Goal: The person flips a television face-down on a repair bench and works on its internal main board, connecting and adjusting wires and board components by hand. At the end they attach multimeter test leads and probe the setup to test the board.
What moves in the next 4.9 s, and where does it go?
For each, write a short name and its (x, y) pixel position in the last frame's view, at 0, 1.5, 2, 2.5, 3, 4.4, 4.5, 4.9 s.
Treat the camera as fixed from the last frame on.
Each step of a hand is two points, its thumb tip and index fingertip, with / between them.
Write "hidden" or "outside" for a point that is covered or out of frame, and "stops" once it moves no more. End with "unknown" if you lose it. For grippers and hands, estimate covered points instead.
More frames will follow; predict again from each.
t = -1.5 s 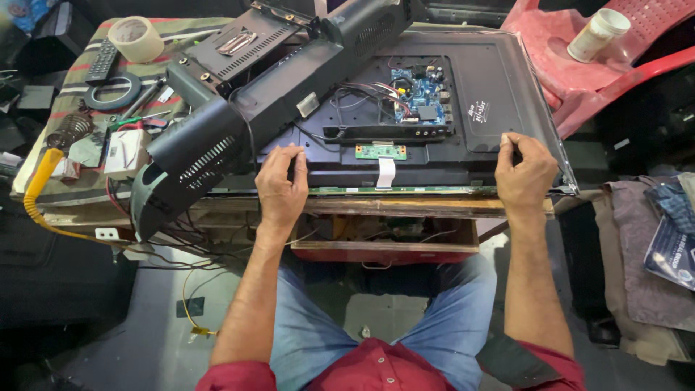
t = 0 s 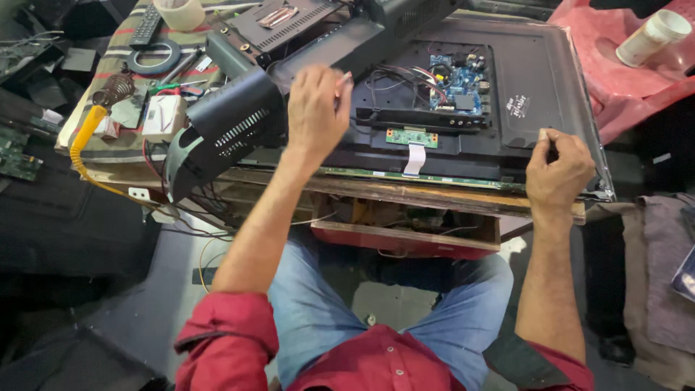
left hand: (348, 88)/(338, 81) (347, 69)/(329, 50) (355, 73)/(328, 56) (347, 70)/(327, 53) (346, 70)/(326, 51) (346, 69)/(326, 50) (346, 69)/(326, 50) (348, 62)/(327, 45)
right hand: (546, 137)/(545, 136) (521, 92)/(530, 92) (520, 92)/(530, 93) (520, 91)/(529, 92) (519, 91)/(528, 92) (519, 91)/(529, 93) (519, 91)/(528, 92) (510, 50)/(514, 49)

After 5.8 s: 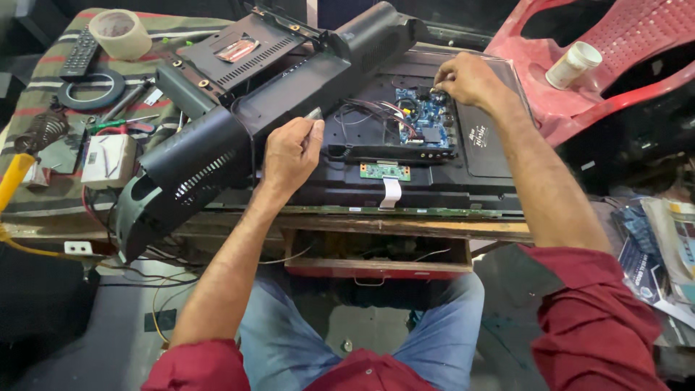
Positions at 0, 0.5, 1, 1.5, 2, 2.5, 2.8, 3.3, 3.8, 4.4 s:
right hand: (430, 87)/(428, 80) (427, 86)/(428, 79) (426, 81)/(427, 80) (425, 77)/(425, 72) (417, 70)/(412, 60) (423, 69)/(418, 64) (428, 71)/(426, 64) (427, 89)/(426, 80) (429, 83)/(432, 77) (431, 81)/(433, 77)

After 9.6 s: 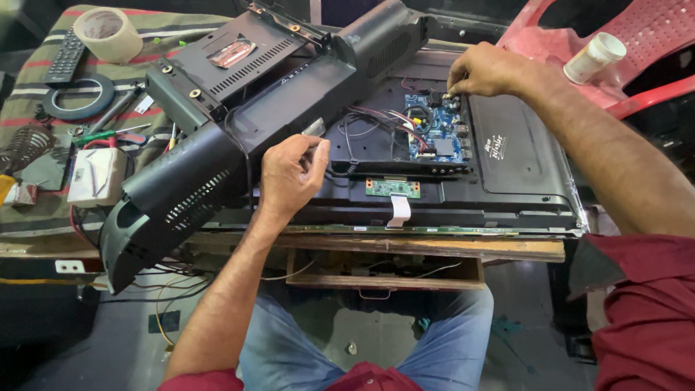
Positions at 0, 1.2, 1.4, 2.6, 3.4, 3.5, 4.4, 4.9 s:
red and black test leads: (78, 227) (78, 227) (78, 227) (78, 227) (78, 227) (78, 227) (78, 227) (81, 196)
left hand: (326, 144)/(322, 146) (325, 146)/(320, 148) (325, 146)/(320, 149) (326, 145)/(319, 148) (327, 144)/(321, 148) (328, 141)/(320, 148) (99, 278)/(110, 265) (104, 174)/(43, 162)
right hand: (442, 94)/(439, 88) (447, 87)/(435, 85) (445, 89)/(432, 89) (435, 96)/(440, 88) (438, 61)/(434, 66) (447, 53)/(445, 59) (379, 152)/(372, 144) (210, 209)/(190, 206)

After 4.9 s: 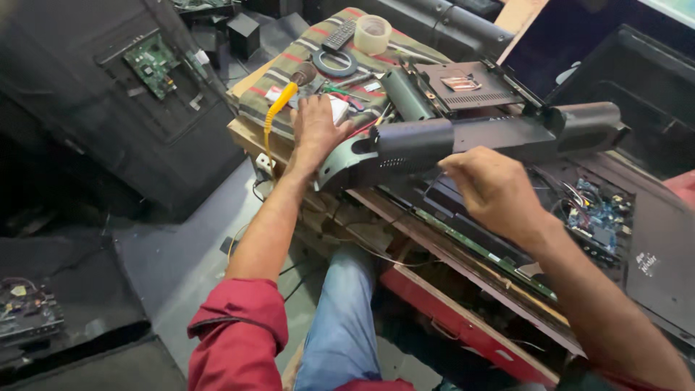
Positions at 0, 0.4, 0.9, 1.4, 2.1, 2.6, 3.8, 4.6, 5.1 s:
white box-shaped multimeter: (335, 110) (335, 101) (262, 163) (97, 287) hidden hidden hidden hidden hidden
red and black test leads: (328, 124) (354, 104) (310, 211) (242, 256) (177, 271) (173, 300) (183, 299) (171, 318) (172, 342)
left hand: (355, 118)/(331, 91) (355, 106)/(325, 66) (283, 178)/(237, 145) (52, 367)/(66, 253) outside outside outside outside outside
right hand: (452, 173)/(445, 164) (420, 113)/(420, 111) (308, 187)/(305, 129) (301, 239)/(299, 228) (296, 269)/(280, 229) (345, 287)/(341, 284) (338, 249)/(330, 242) (273, 265)/(275, 259) (304, 208)/(317, 216)

